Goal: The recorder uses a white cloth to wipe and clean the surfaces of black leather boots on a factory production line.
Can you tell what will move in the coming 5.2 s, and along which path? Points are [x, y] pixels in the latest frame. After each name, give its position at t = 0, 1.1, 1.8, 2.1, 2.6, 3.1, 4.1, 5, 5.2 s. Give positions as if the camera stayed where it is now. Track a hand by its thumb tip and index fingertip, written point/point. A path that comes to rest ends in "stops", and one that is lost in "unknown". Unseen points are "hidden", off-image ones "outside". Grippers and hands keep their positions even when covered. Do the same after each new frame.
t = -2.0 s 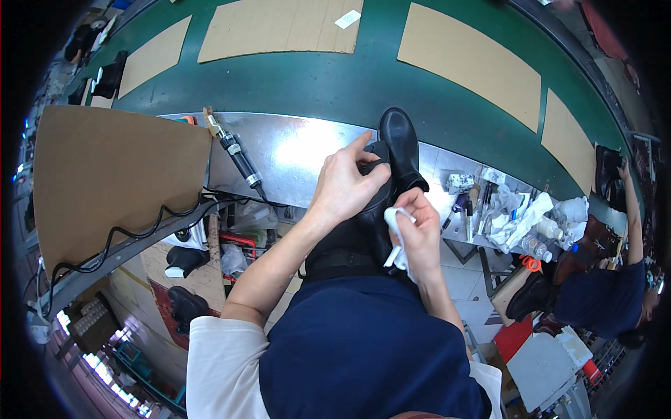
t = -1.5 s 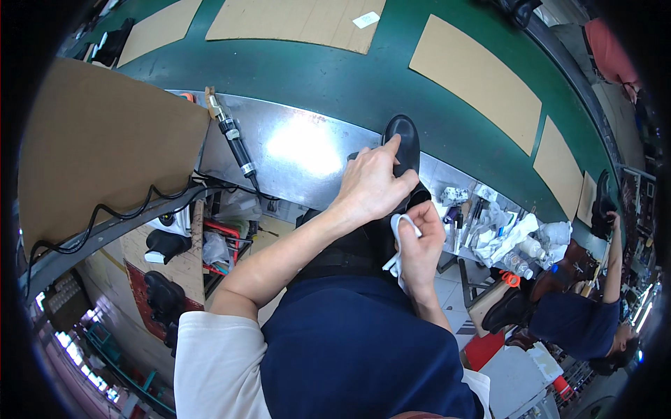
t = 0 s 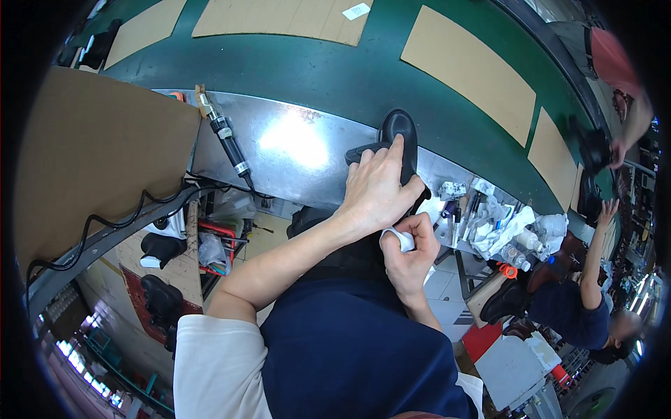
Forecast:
black leather ankle boot: [373, 199] [378, 207] [376, 202] [376, 211] [376, 221] [372, 206] [375, 212] [363, 206] [336, 208]
white wiping cloth: [402, 241] [397, 244] [392, 243] [404, 232] [400, 244] [399, 238] [397, 244] [416, 226] [450, 238]
left hand: [414, 181]/[392, 139] [393, 178]/[374, 137] [388, 179]/[373, 137] [387, 177]/[373, 135] [400, 177]/[384, 136] [412, 179]/[390, 137] [411, 181]/[388, 135] [362, 163]/[354, 140] [308, 176]/[305, 180]
right hand: [391, 230]/[401, 233] [399, 218]/[403, 220] [386, 219]/[393, 221] [405, 200]/[406, 204] [395, 225]/[403, 226] [390, 227]/[400, 230] [398, 223]/[407, 226] [420, 192]/[418, 191] [464, 212]/[461, 205]

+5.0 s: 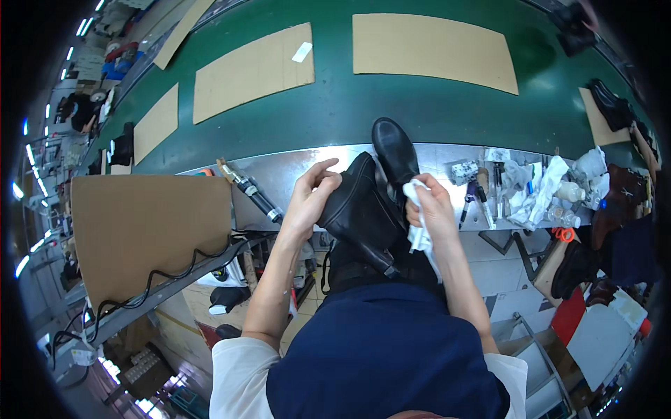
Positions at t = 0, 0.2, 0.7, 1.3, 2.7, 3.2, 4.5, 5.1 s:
black leather ankle boot: [362, 215] [345, 224] [297, 107] [310, 104] [340, 128] [350, 168] [349, 187] [353, 209]
white wiping cloth: [417, 218] [458, 218] [470, 206] [469, 207] [513, 194] [538, 256] [489, 218] [389, 235]
left hand: [342, 179]/[337, 162] [309, 204]/[315, 209] [276, 142]/[312, 132] [290, 140]/[320, 126] [297, 160]/[334, 154] [300, 181]/[332, 186] [312, 187]/[310, 176] [341, 219]/[327, 198]
right hand: [409, 184]/[408, 184] [463, 187]/[457, 181] [477, 179]/[475, 180] [468, 186]/[469, 185] [514, 211]/[521, 206] [559, 239]/[560, 234] [482, 206]/[483, 187] [381, 229]/[384, 213]

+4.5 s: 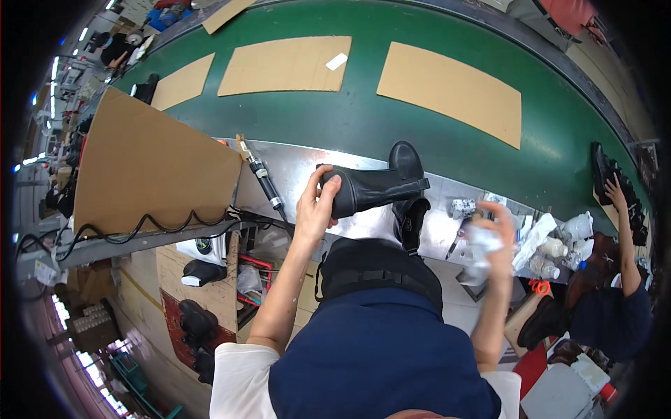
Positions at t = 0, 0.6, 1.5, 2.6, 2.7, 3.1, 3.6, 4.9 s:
black leather ankle boot: [365, 190] [363, 210] [358, 204] stops
white wiping cloth: [480, 247] [390, 241] [390, 224] stops
left hand: [334, 179]/[331, 171] [351, 215]/[340, 195] [353, 204]/[339, 184] stops
right hand: [476, 235]/[480, 220] [385, 234]/[391, 220] [376, 216]/[384, 213] [376, 208]/[386, 206] [376, 211]/[385, 207] stops

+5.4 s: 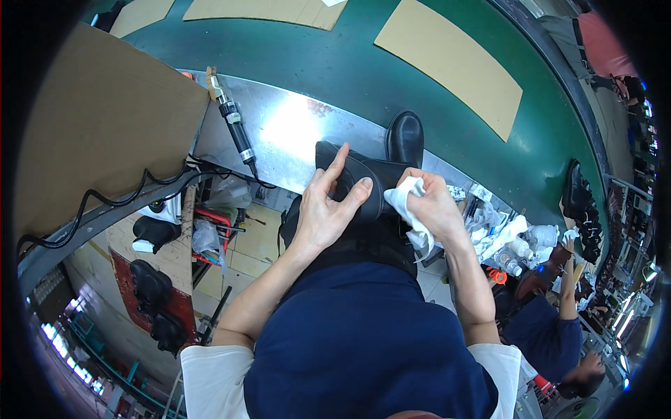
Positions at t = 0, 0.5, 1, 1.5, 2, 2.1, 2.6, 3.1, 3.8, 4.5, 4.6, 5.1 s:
black leather ankle boot: [373, 184] [372, 184] [369, 183] [366, 183] [356, 185] [355, 187] [347, 195] [340, 203] stops
white wiping cloth: [408, 207] [407, 203] [406, 199] [403, 190] [394, 198] [392, 198] [379, 203] [374, 234] [372, 230] [373, 225] [373, 216] [368, 221]
right hand: [398, 199]/[400, 197] [395, 199]/[399, 198] [396, 193]/[394, 197] [394, 192]/[395, 190] [385, 191]/[386, 193] [381, 192]/[381, 194] [367, 200]/[369, 202] [360, 217]/[363, 219] [360, 217]/[362, 219] [358, 207]/[360, 209] [358, 191]/[357, 194] [350, 209]/[354, 211]

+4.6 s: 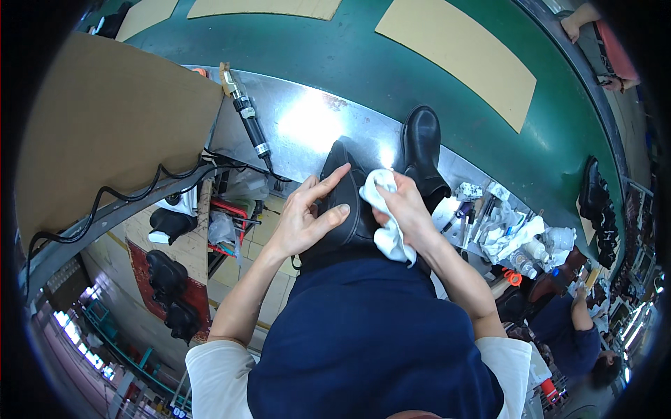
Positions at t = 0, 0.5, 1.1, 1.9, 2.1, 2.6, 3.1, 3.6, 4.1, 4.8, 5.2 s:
black leather ankle boot: [352, 205] [349, 204] [349, 205] [355, 205] [361, 199] [362, 199] [361, 198] [362, 197] [362, 196] [363, 197] [357, 193]
white wiping cloth: [386, 214] [380, 219] [382, 219] [383, 211] [393, 223] [388, 233] [388, 230] [389, 237] [388, 239] [387, 234] [393, 204]
left hand: [346, 213]/[342, 168] [339, 221]/[336, 175] [341, 222]/[336, 176] [343, 231]/[339, 180] [346, 227]/[346, 178] [348, 226]/[349, 178] [351, 227]/[352, 178] unknown
right hand: [371, 188]/[370, 191] [362, 206]/[366, 208] [362, 205]/[363, 209] [364, 187]/[366, 189] [375, 201]/[377, 199] [370, 226]/[375, 224] [371, 225]/[375, 224] [373, 228]/[375, 225] [372, 226]/[375, 225] [376, 233]/[378, 226] [392, 184]/[388, 164]

